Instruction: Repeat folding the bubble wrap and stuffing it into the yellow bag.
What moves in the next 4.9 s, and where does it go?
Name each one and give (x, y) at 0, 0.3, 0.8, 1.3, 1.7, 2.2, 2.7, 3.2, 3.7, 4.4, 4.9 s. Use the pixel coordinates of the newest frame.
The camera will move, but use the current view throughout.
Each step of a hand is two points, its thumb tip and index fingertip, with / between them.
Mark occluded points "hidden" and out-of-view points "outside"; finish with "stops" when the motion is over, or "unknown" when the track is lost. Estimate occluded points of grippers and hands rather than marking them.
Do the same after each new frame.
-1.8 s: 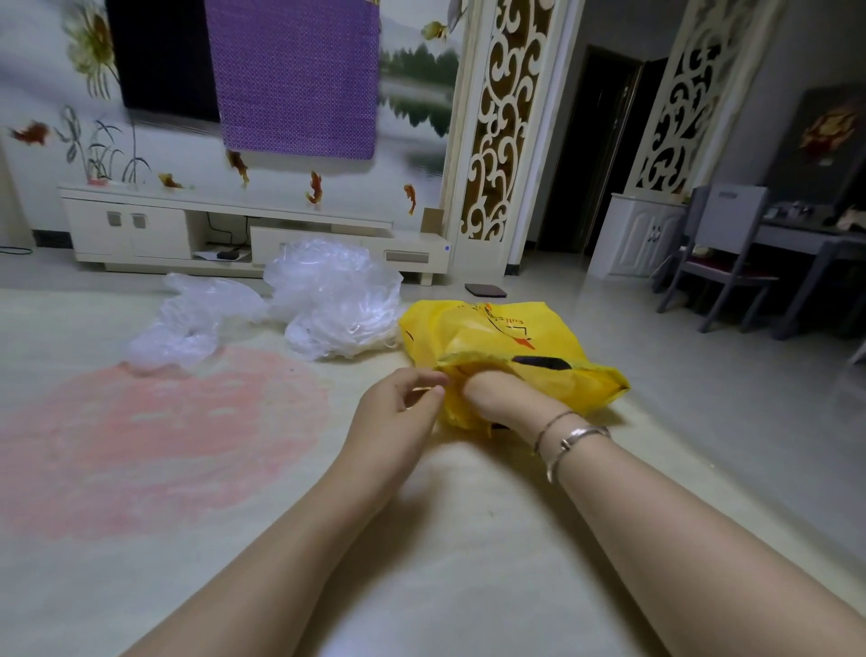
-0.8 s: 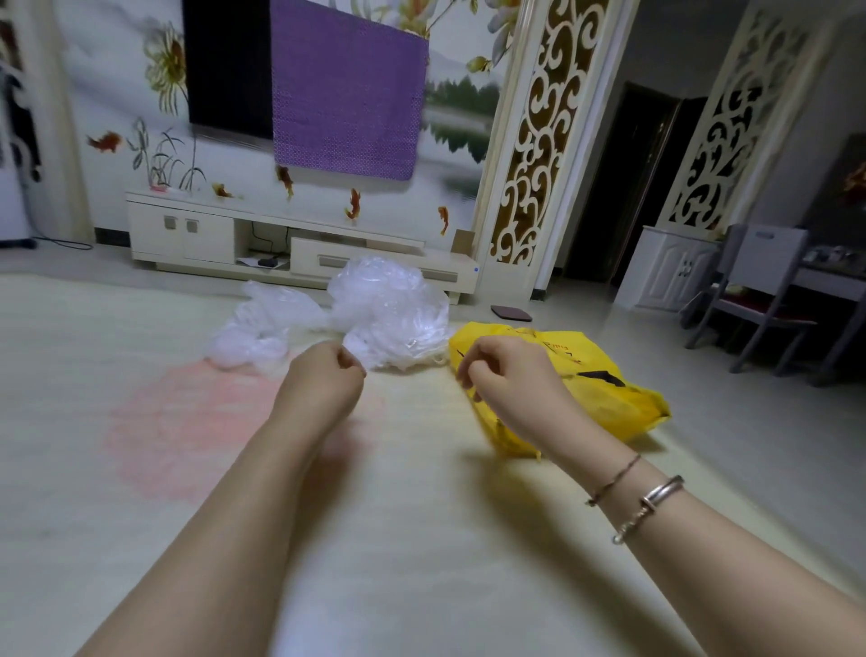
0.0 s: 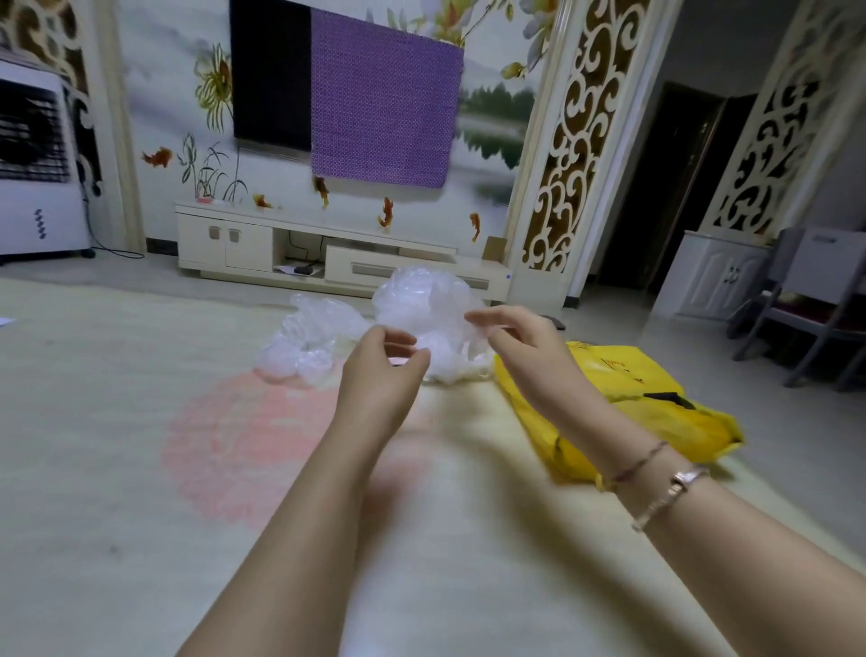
clear plastic wrap: (444, 332) (578, 405) (628, 481) (671, 505) (633, 490) (622, 485) (621, 537) (618, 541) (644, 557) (642, 520) (615, 520)
left hand: (422, 344)/(414, 334) (583, 371)/(567, 367) (639, 437)/(621, 431) (601, 374)/(596, 434) (589, 414)/(593, 420) (551, 403)/(537, 444) (559, 451)/(519, 439) (640, 574)/(590, 473) (634, 542)/(624, 499) (606, 515)/(594, 499) (562, 469)/(542, 470)
right hand: (489, 331)/(464, 313) (640, 419)/(599, 380) (653, 456)/(611, 456) (695, 424)/(681, 434) (660, 463)/(670, 493) (677, 432)/(681, 483) (682, 480)/(676, 479) (639, 564)/(623, 487) (696, 625)/(658, 514) (703, 510)/(715, 547) (680, 494)/(695, 518)

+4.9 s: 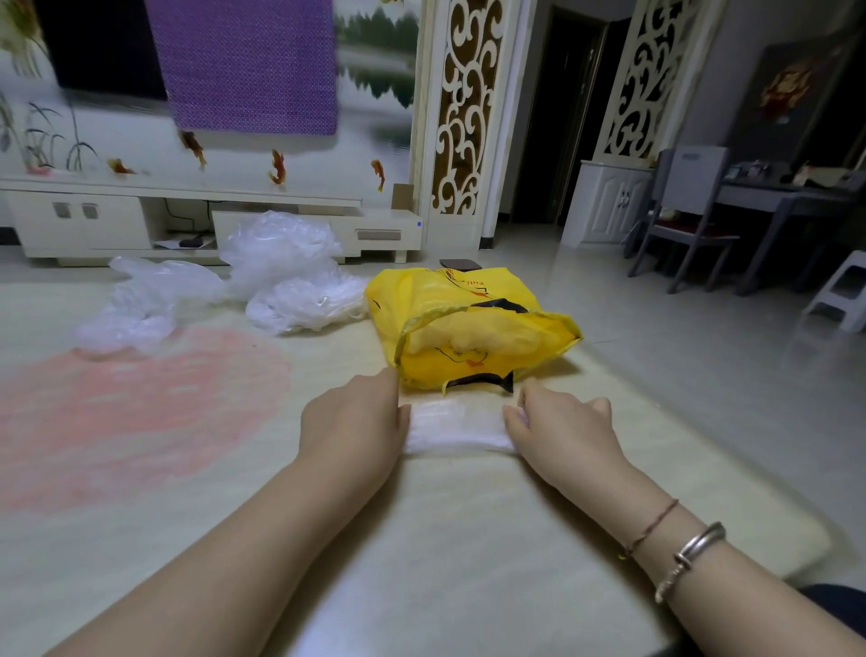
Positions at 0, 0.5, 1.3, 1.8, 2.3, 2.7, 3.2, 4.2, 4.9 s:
yellow bag: (467, 325) (467, 325) (467, 325) (467, 325) (467, 325) (467, 325) (467, 325) (463, 321) (451, 317)
clear plastic wrap: (459, 424) (470, 423) (465, 411) (465, 417) (455, 414) (451, 414) (458, 405) (462, 395) hidden
left hand: (406, 389)/(388, 393) (441, 351)/(434, 358) (436, 402)/(421, 367) (442, 403)/(456, 418) (442, 421)/(430, 395) (451, 420)/(431, 392) (445, 417)/(441, 411) (417, 362)/(422, 344) (373, 380)/(408, 359)
right hand: (515, 390)/(528, 408) (501, 399)/(529, 413) (490, 452)/(465, 410) (495, 446)/(479, 445) (470, 397)/(490, 378) (482, 460)/(451, 425) (468, 420)/(477, 398) (491, 395)/(457, 392) (418, 369)/(414, 376)

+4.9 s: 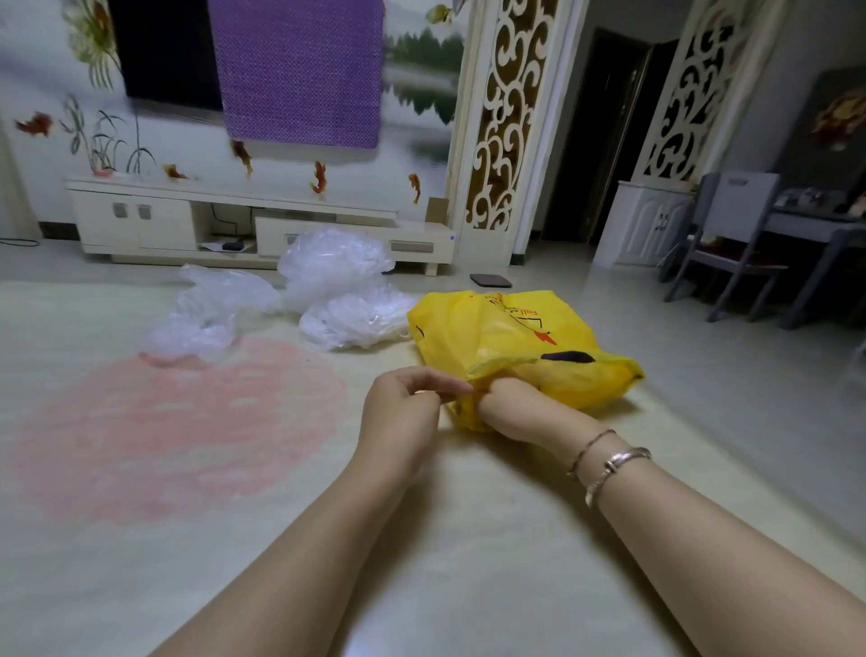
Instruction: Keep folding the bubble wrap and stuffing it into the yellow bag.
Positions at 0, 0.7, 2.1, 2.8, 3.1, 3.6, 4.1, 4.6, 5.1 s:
clear plastic wrap: hidden hidden (523, 429) (567, 421) (559, 473) (526, 427) (511, 433) (516, 463) (505, 468)
left hand: (435, 408)/(474, 390) (265, 353)/(290, 338) (519, 391)/(521, 383) (506, 353)/(508, 377) (535, 400)/(539, 419) (504, 342)/(491, 366) (443, 360)/(435, 386) (464, 410)/(413, 387) (490, 498)/(491, 426)
right hand: (474, 396)/(467, 403) (397, 321)/(369, 332) (546, 396)/(542, 388) (598, 373)/(594, 382) (561, 386)/(565, 397) (550, 429)/(544, 435) (557, 405)/(553, 397) (584, 421)/(583, 403) (526, 488)/(507, 422)

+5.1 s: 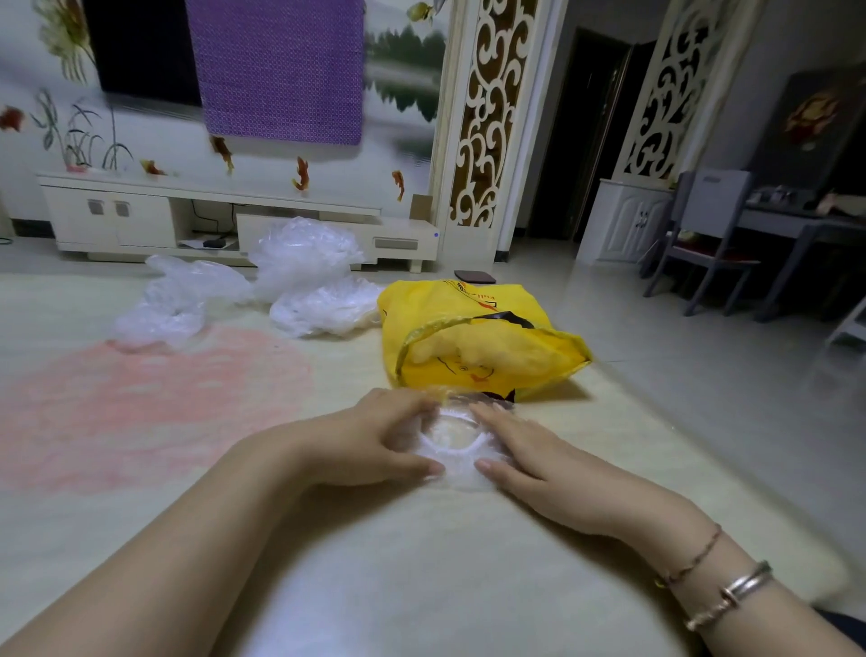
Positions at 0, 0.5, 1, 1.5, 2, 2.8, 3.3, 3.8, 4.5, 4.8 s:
clear plastic wrap: (457, 440) (464, 438) (468, 422) (473, 432) (472, 439) (479, 429) (479, 450) (469, 423) (458, 421) (472, 438)
left hand: (441, 467)/(447, 403) (437, 471)/(436, 404) (434, 452)/(427, 423) (425, 393)/(405, 418) (406, 394)/(411, 377) (457, 406)/(449, 377) (462, 414)/(470, 411) (465, 424)/(446, 409) (465, 413)/(444, 393) (474, 462)/(466, 424)
right hand: (475, 457)/(462, 399) (487, 490)/(480, 423) (520, 420)/(534, 438) (529, 400)/(549, 432) (513, 420)/(539, 435) (509, 454)/(502, 384) (497, 473)/(491, 475) (479, 435)/(510, 428) (487, 451)/(469, 441) (482, 450)/(475, 437)

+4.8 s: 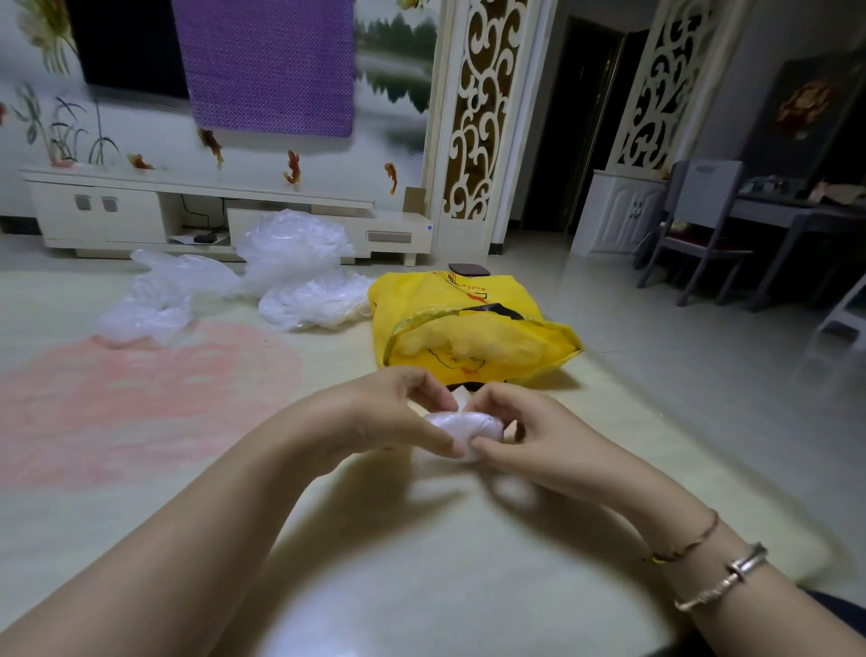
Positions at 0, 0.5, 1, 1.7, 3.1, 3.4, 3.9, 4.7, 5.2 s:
clear plastic wrap: (461, 428) (449, 416) (456, 401) hidden hidden hidden hidden hidden hidden
clear plastic wrap: hidden hidden hidden hidden hidden (312, 290) (363, 295) (407, 364) (491, 389)
clear plastic wrap: hidden hidden hidden hidden hidden (279, 294) (343, 302) (383, 379) (360, 383)
left hand: (463, 452)/(455, 414) (430, 402)/(428, 400) (420, 367)/(403, 366) (399, 361)/(401, 364) (225, 332)/(236, 331) (288, 286)/(295, 286) (357, 311)/(356, 315) (391, 324)/(404, 323) (330, 356)/(317, 337)
right hand: (471, 439)/(464, 427) (461, 410)/(470, 396) (481, 404)/(455, 404) (407, 352)/(409, 350) (311, 316)/(297, 329) (353, 315)/(311, 300) (421, 336)/(391, 317) (405, 334)/(406, 344) (487, 354)/(484, 361)

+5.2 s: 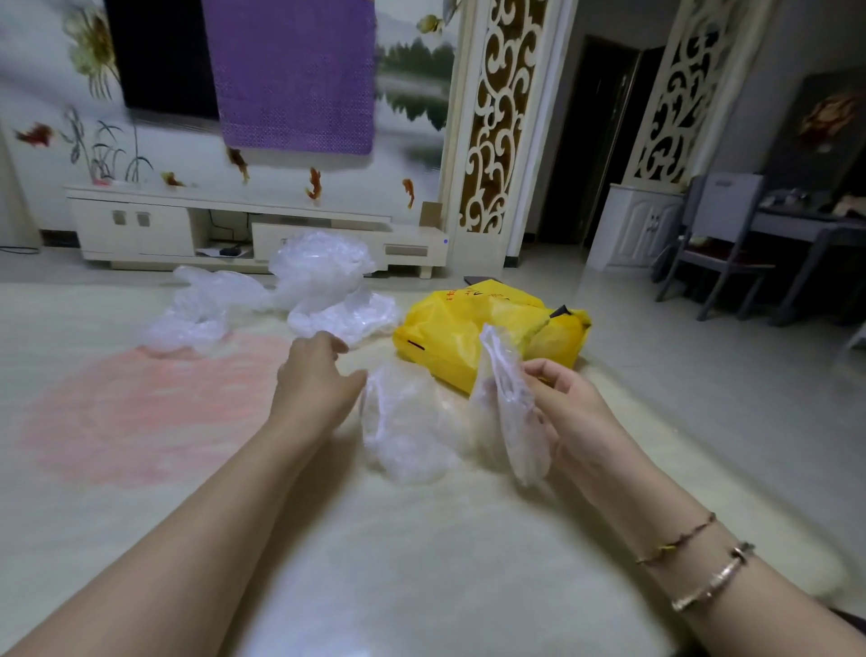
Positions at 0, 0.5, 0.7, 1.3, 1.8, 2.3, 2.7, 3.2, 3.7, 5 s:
clear plastic wrap: (509, 404) (502, 375) (504, 384) (543, 397) (500, 407) (517, 419) (512, 431) (516, 485) (541, 488) (506, 461)
left hand: (356, 369)/(345, 351) (496, 366)/(493, 369) (495, 372)/(497, 378) (471, 368)/(486, 370) (490, 373)/(478, 360) (489, 389)/(503, 409) (469, 389)/(449, 379) (518, 448)/(517, 421) (540, 480)/(524, 419) (459, 426)/(447, 406)
right hand: (505, 370)/(503, 376) (503, 382)/(495, 372) (500, 383)/(512, 385) (571, 349)/(564, 345) (529, 359)/(517, 395) (560, 380)/(549, 376) (561, 393)/(566, 400) (530, 451)/(505, 419) (555, 527)/(535, 438) (542, 436)/(570, 444)

